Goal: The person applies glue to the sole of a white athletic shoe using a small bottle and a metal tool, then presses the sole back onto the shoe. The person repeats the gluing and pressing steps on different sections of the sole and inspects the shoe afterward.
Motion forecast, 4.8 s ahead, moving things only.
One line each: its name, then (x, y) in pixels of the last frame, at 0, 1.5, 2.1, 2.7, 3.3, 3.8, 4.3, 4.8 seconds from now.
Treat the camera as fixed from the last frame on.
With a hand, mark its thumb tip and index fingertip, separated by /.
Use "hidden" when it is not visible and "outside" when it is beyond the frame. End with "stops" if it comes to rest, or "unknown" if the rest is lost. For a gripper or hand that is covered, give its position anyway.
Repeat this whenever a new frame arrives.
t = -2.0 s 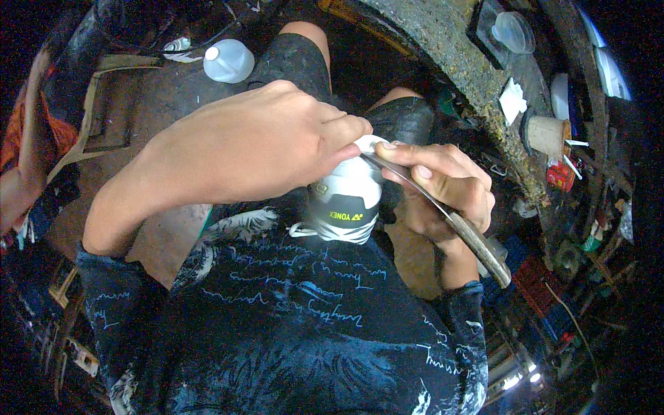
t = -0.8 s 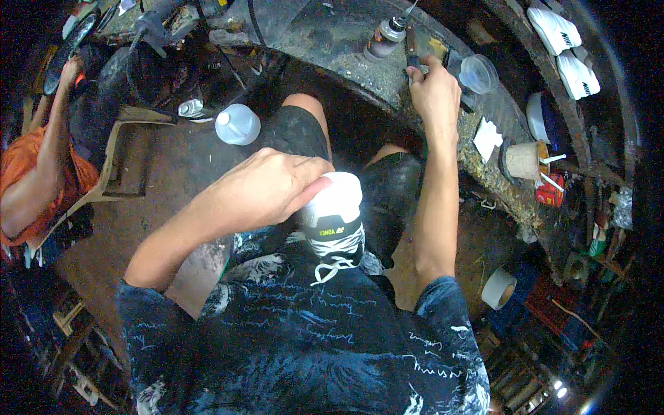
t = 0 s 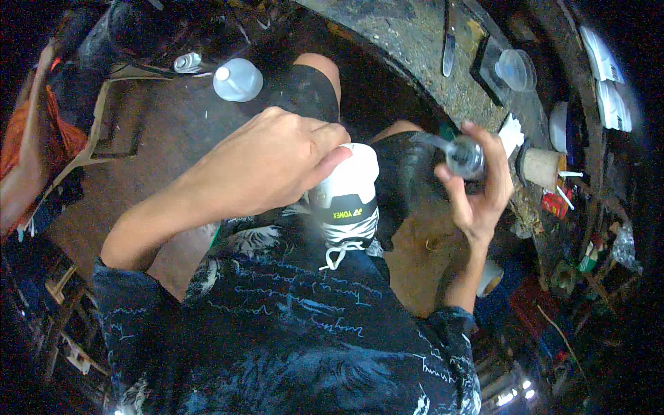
white Yonex athletic shoe: (344, 197) (354, 203) (353, 217) (355, 225) (357, 238) (372, 241) (376, 244) (369, 251)
white horseshoe-shaped heel sole piece: hidden (370, 155) (376, 172) (378, 178) (370, 190) (394, 206) (391, 209) (382, 214)
small squeeze bottle with yellow label and thin nozzle: (466, 158) (460, 207) (461, 152) (418, 15) (422, 12) stops
left hand: (343, 155)/(321, 150) (351, 155)/(337, 153) (354, 166)/(341, 166) (365, 171)/(340, 175) (370, 202)/(348, 187) (380, 202)/(368, 192) (382, 215)/(370, 201) (368, 223)/(367, 208)
right hand: (439, 161)/(467, 121) (461, 212)/(472, 178) (436, 159)/(457, 133) (413, 3)/outside (440, 103)/(461, 77) (339, 269)/(400, 183) (344, 279)/(410, 186) (337, 287)/(397, 195)

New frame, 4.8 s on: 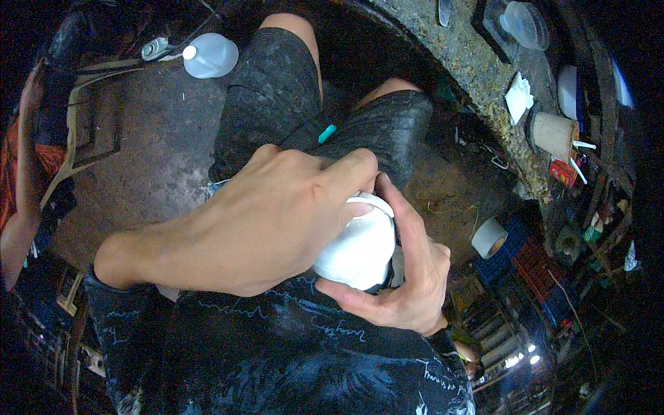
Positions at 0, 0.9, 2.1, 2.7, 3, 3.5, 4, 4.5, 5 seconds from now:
white Yonex athletic shoe: (358, 245) (351, 230) (359, 250) (360, 253) (360, 252) stops
white horseshoe-shaped heel sole piece: (371, 200) (351, 165) (373, 201) (375, 203) (376, 196) (375, 192) (383, 192) (384, 189) (379, 187)
small squeeze bottle with yellow label and thin nozzle: outside outside (501, 223) (499, 227) (500, 231) (490, 218) (473, 222) (479, 217) (477, 216)
left hand: (354, 213)/(352, 193) (354, 177)/(342, 153) (364, 220)/(339, 207) (370, 213)/(359, 193) (367, 199)/(360, 184) (370, 187)/(362, 176) (385, 187)/(369, 178) (386, 179)/(362, 170) (383, 172)/(360, 168)
right hand: (325, 284)/(389, 174) (430, 58)/(483, 21) (491, 205)/(500, 182) (492, 212)/(499, 191) (493, 213)/(501, 193) (478, 204)/(486, 184) (457, 215)/(466, 185) (463, 196)/(458, 185) (460, 195)/(457, 183)

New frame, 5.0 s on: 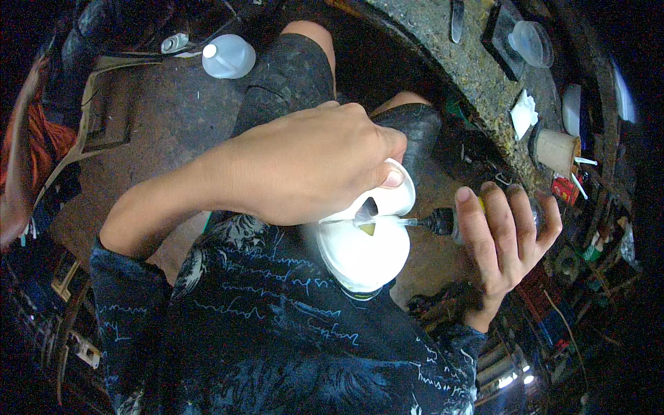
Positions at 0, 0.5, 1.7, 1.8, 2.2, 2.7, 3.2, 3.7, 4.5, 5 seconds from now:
white Yonex athletic shoe: (365, 247) (369, 245) (374, 247) (374, 247) (376, 247) (375, 247) (376, 247) (381, 250) (374, 248) (374, 243)
white horseshoe-shaped heel sole piece: (389, 190) (388, 188) (386, 194) (386, 194) (388, 194) (388, 192) (389, 193) (390, 203) (379, 199) (374, 193)
small squeeze bottle with yellow label and thin nozzle: (480, 221) (459, 185) (467, 220) (467, 220) (464, 221) (466, 222) (487, 215) (495, 224) (497, 230) (498, 230)
left hand: (395, 175)/(372, 172) (389, 190)/(375, 174) (372, 204)/(360, 190) (374, 202)/(364, 186) (378, 198)/(369, 182) (379, 193)/(361, 189) (380, 196)/(372, 185) (382, 204)/(384, 193) (383, 190)/(371, 193) (382, 183)/(361, 191)
right hand: (465, 202)/(462, 188) (432, 209)/(454, 157) (456, 211)/(468, 185) (457, 206)/(464, 187) (454, 212)/(453, 190) (456, 214)/(457, 192) (469, 212)/(485, 183) (487, 213)/(495, 195) (488, 217)/(489, 203) (486, 214)/(491, 206)

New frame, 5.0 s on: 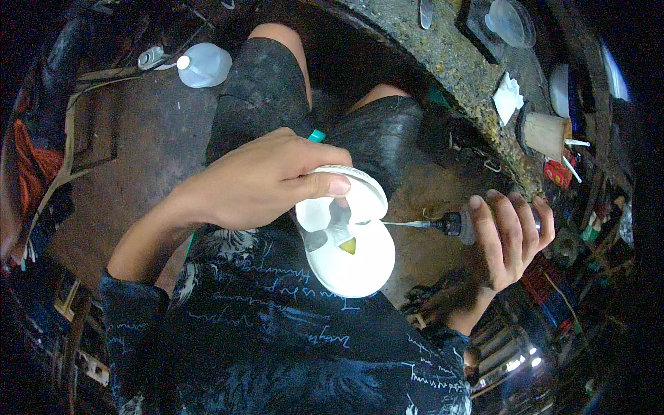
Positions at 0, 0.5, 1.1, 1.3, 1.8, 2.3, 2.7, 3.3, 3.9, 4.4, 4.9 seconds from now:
white Yonex athletic shoe: (348, 247) (347, 248) (347, 246) (347, 244) (348, 245) (348, 243) (351, 242) (356, 240) (358, 239) (360, 239) (352, 232)
white horseshoe-shaped heel sole piece: (344, 195) (343, 190) (342, 185) (342, 182) (342, 180) (333, 182) (332, 182) (335, 184) (338, 182) (339, 182) (338, 209)
small squeeze bottle with yellow label and thin nozzle: (483, 224) (485, 221) (475, 217) (473, 214) (476, 213) (473, 208) (471, 206) (427, 186) (410, 203) (409, 203) outside
left hand: (350, 185)/(333, 193) (352, 181)/(336, 191) (352, 176)/(341, 188) (348, 174)/(346, 188) (349, 172)/(352, 183) (332, 170)/(342, 181) (331, 172)/(336, 182) (324, 171)/(328, 182) (330, 166)/(335, 178) (335, 163)/(339, 176) (327, 202)/(339, 192)
right hand: (471, 208)/(473, 199) (474, 205)/(477, 195) (462, 209)/(463, 190) (461, 207)/(462, 186) (463, 208)/(466, 185) (461, 204)/(463, 180) (461, 194)/(459, 180) (416, 210)/(423, 164) (400, 231)/(396, 182) (403, 232)/(395, 181) (424, 0)/outside

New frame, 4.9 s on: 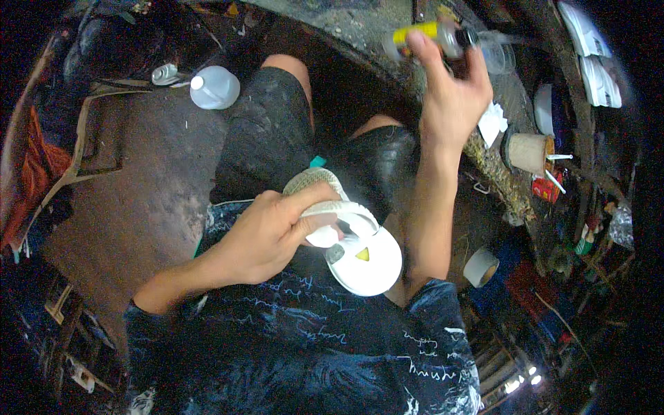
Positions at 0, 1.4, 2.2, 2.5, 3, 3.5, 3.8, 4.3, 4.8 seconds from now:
white Yonex athletic shoe: (351, 241) (355, 230) (351, 234) (350, 232) (350, 233) (347, 235) (347, 238) (375, 197) (361, 178)
white horseshoe-shaped heel sole piece: (339, 221) (324, 206) (320, 208) (318, 207) (316, 207) (314, 205) (294, 182) (211, 104) (212, 110)
small squeeze bottle with yellow label and thin nozzle: (427, 39) hidden hidden hidden hidden hidden hidden hidden outside
left hand: (330, 214)/(340, 207) (311, 197)/(324, 189) (304, 197)/(318, 199) (303, 194)/(318, 196) (300, 194)/(316, 197) (288, 186)/(303, 191) (273, 179)/(289, 175) (174, 105)/(207, 88) (195, 105)/(216, 86)
right hand: (414, 41)/(436, 28) (339, 275)/(386, 214) (333, 279)/(386, 224) (333, 280)/(385, 224) (333, 281)/(384, 226) (333, 282)/(382, 232) (336, 288)/(387, 234) (363, 292)/(455, 259) (337, 278)/(452, 266)

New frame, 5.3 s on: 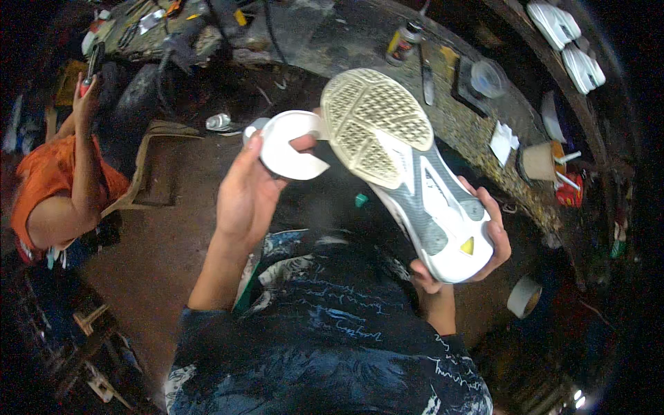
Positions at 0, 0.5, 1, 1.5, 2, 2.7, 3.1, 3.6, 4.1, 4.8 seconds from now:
white Yonex athletic shoe: (407, 176) (466, 163) (477, 159) (445, 144) (404, 132) (381, 138) (363, 151) (358, 149) (324, 141) (295, 166)
white horseshoe-shaped heel sole piece: (293, 144) (328, 112) (336, 33) (345, 33) stops
left hand: (255, 133)/(291, 120) (283, 116)/(307, 104) (317, 46)/(323, 45) (324, 177)/(288, 154) (304, 171)/(294, 155) (288, 148)/(280, 136) (217, 181)/(302, 67) (244, 162)/(299, 53) (213, 164)/(259, 60) (199, 264)/(155, 84)
right hand: (412, 270)/(495, 220) (467, 237)/(529, 199) (501, 241)/(534, 197) (426, 231)/(538, 180) (373, 240)/(534, 185) (368, 248)/(534, 168) (389, 264)/(521, 167) (397, 250)/(500, 147) (427, 185)/(447, 171) (426, 237)/(438, 138)

